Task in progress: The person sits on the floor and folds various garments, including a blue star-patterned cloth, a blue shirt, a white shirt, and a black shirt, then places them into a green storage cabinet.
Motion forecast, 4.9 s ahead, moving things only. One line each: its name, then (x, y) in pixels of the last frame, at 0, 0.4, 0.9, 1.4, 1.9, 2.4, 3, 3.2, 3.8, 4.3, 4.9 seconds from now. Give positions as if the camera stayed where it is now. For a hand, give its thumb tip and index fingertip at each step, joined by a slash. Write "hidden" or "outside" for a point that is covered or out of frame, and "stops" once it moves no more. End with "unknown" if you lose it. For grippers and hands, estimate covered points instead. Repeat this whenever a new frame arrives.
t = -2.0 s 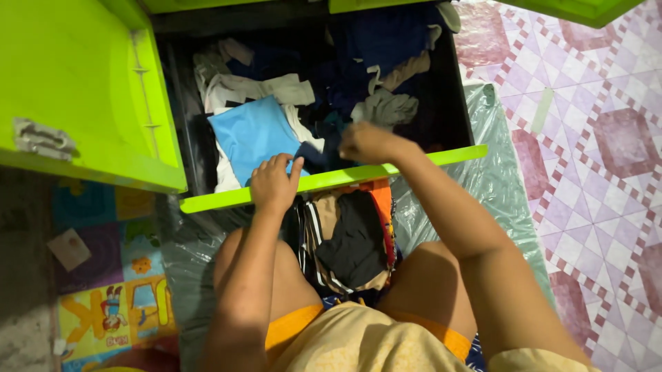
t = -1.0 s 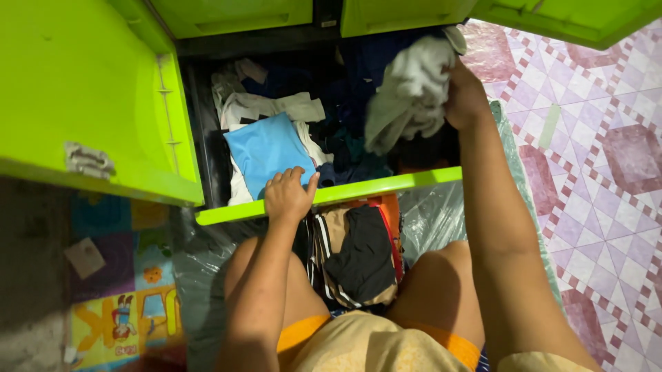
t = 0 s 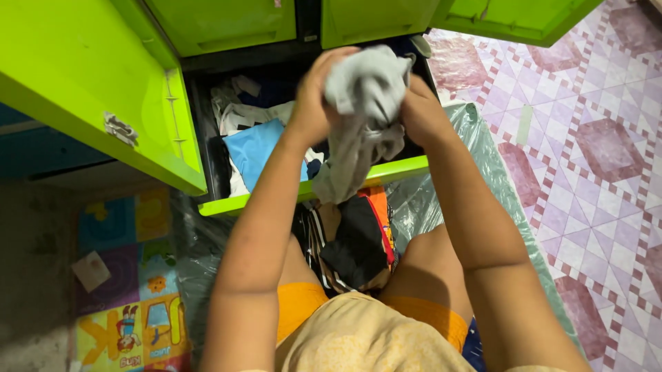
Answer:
light gray garment: (362, 109) (371, 89) (353, 101) (363, 84) (374, 207) (348, 191) (324, 126) (302, 106) (271, 174) (273, 182) (274, 176)
teal garment: (338, 142) (338, 142) (338, 142) (338, 142) (338, 142) (338, 142) (338, 142) (338, 142) (338, 142) (338, 142) (364, 132)
left hand: (359, 103)/(350, 51) (356, 38)/(360, 16) (361, 32)/(360, 26) (303, 19)/outside (361, 288)/(371, 278) (331, 189)/(337, 176) (316, 130)/(296, 94) (295, 118)/(276, 85) (304, 213)/(284, 164) (301, 214)/(283, 166) (303, 191)/(284, 161)
right hand: (392, 84)/(377, 77) (421, 68)/(424, 44) (392, 119)/(390, 97) (421, 111)/(420, 97) (376, 161)/(373, 140) (364, 254)/(348, 223) (341, 144)/(350, 105) (333, 152)/(341, 121) (338, 202)/(329, 165) (380, 151)/(382, 152) (384, 133)/(381, 125)

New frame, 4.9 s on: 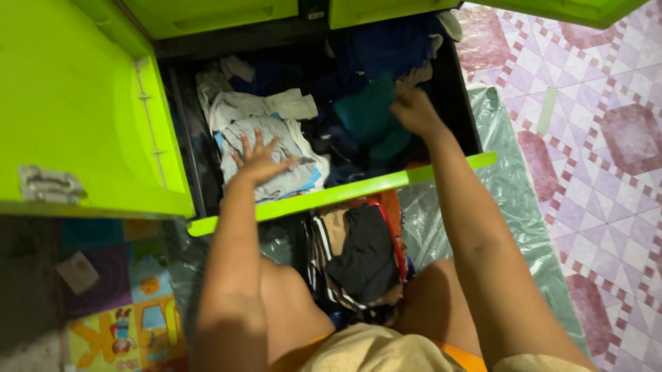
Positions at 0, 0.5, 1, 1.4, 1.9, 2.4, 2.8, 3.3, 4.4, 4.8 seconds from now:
teal garment: (372, 116) (288, 114) (249, 161) (254, 170) (236, 172) stops
black garment with blue trim: hidden hidden hidden hidden hidden hidden hidden (330, 102) (368, 110) (360, 125)
dark gray-navy garment: hidden hidden hidden (394, 138) (405, 122) (385, 138) hidden hidden hidden hidden
small dark navy garment: (341, 165) (341, 165) (341, 165) (341, 165) (341, 165) (322, 162) (379, 147) hidden hidden hidden
left hand: (298, 174)/(276, 138) (289, 104)/(269, 70) (257, 155)/(211, 128) (293, 190)/(262, 150) (294, 188)/(264, 151) (289, 206)/(263, 155) (290, 205)/(263, 153) (292, 205)/(265, 153) (290, 175)/(264, 135) (358, 138)/(351, 118)
right hand: (392, 110)/(388, 99) (322, 79)/(313, 48) (338, 77)/(335, 73) (396, 138)/(400, 137) (426, 114)/(419, 80) (338, 179)/(328, 156) (356, 167)/(347, 136) (328, 119)/(328, 114) (394, 81)/(382, 49) (390, 95)/(379, 88)

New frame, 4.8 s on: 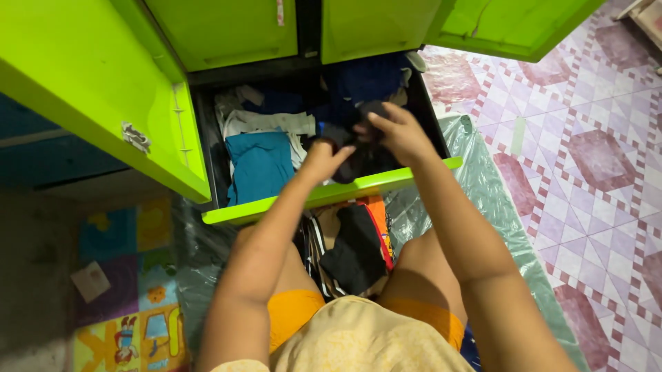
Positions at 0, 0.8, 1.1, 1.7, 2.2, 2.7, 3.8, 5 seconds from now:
black garment with blue trim: (354, 139) (363, 133) (381, 128) (422, 144) (415, 184) (425, 153) (388, 160) (302, 100)
left hand: (353, 149)/(347, 137) (360, 77)/(348, 69) (361, 48)/(368, 52) (365, 175)/(369, 161) (371, 192)/(373, 166) (342, 196)/(337, 196) (341, 173)/(334, 140) (264, 63)/(255, 55)
right hand: (374, 113)/(366, 111) (393, 89)/(397, 67) (394, 79)/(405, 43) (462, 99)/(464, 57) (491, 144)/(495, 107) (476, 112)/(485, 88) (442, 153)/(401, 141) (341, 53)/(340, 43)

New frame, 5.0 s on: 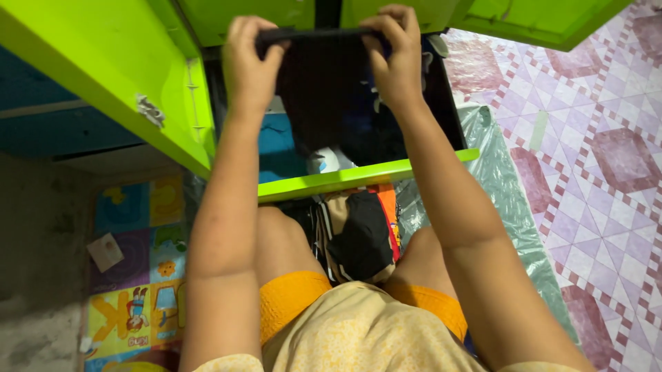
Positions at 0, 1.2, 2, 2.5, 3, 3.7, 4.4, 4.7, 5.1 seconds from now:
black garment with blue trim: (323, 88) (297, 142) (288, 138) stops
white shirt: (291, 104) (291, 104) (291, 104) (291, 104) (287, 105) (298, 34) (418, 36) (380, 157) (388, 143)
left hand: (284, 46)/(275, 36) (311, 176)/(293, 143) (309, 174)/(290, 144) (311, 175)/(292, 145) (313, 172)/(295, 142) (313, 171)/(298, 141) (364, 124)/(359, 109) (374, 102)/(386, 106) (348, 124)/(341, 102)
right hand: (367, 38)/(366, 27) (359, 169)/(354, 160) (364, 128)/(361, 115) (353, 124)/(367, 108) (320, 126)/(330, 117) (352, 43)/(346, 38) (523, 6)/outside (396, 127)/(387, 120) (413, 131)/(413, 128)

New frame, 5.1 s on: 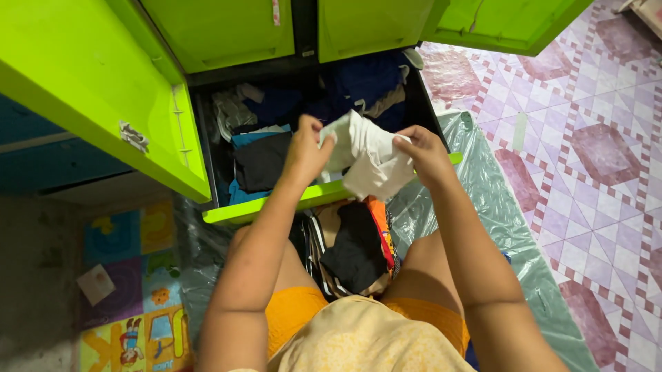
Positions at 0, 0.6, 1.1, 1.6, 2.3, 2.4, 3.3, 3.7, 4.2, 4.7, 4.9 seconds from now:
white shirt: (367, 155) (368, 124) (385, 142) (375, 106) (294, 118) (274, 98) (272, 142) (262, 152) stops
green striped garment: (232, 110) (232, 110) (232, 110) (232, 110) (232, 110) (232, 110) (232, 110) (242, 120) (225, 100) (313, 150) (314, 151)
left hand: (331, 138)/(323, 118) (284, 111)/(289, 114) (300, 127)/(307, 126) (265, 116)/(261, 88) (284, 143)/(275, 127) (284, 144)/(286, 133) (289, 167)/(277, 156) (247, 138)/(246, 137) (234, 117)/(229, 105) (279, 161)/(288, 151) (292, 172)/(287, 173)
right hand: (394, 141)/(394, 138) (458, 113)/(464, 107) (483, 124)/(487, 95) (512, 98)/(529, 77) (329, 100)/(325, 49) (320, 83)/(319, 33) (296, 199)/(301, 182) (294, 205)/(299, 185) (288, 207)/(295, 185) (314, 143)/(314, 132) (334, 123)/(314, 127)

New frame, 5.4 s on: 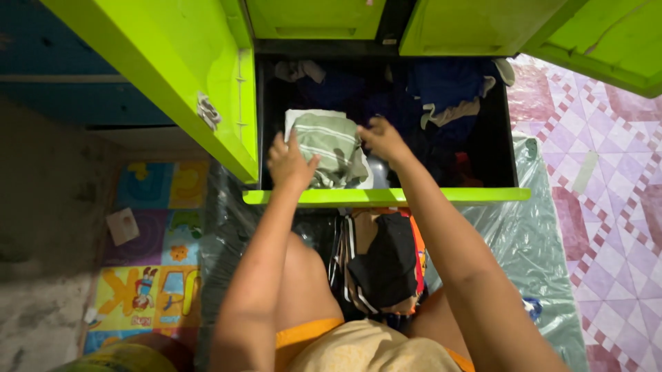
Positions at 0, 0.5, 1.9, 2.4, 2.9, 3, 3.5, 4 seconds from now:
teal garment: (281, 174) (281, 174) (281, 174) (281, 174) (280, 184) (280, 170) (278, 150) (287, 139)
white shirt: (300, 117) (300, 117) (300, 117) (312, 123) (299, 114) (291, 101) (290, 98) hidden
green striped garment: (329, 148) (337, 141) (340, 141) (327, 153) (317, 145) (312, 125) (311, 123) (316, 130)
blue and gray garment: (319, 80) (319, 80) (422, 82) (461, 153) (467, 159) stops
left hand: (320, 157)/(291, 128) (358, 185)/(342, 135) (357, 179)/(343, 130) (345, 172)/(326, 166) (353, 194)/(338, 175) (349, 182)/(336, 156) (326, 169)/(311, 159) (391, 200)/(388, 202)
right hand: (358, 130)/(371, 120) (358, 106)/(359, 104) (434, 109)/(429, 103) (452, 176)/(461, 174) (426, 186)/(433, 190) (426, 185)/(433, 190) (425, 188)/(432, 194) (419, 183)/(424, 184)

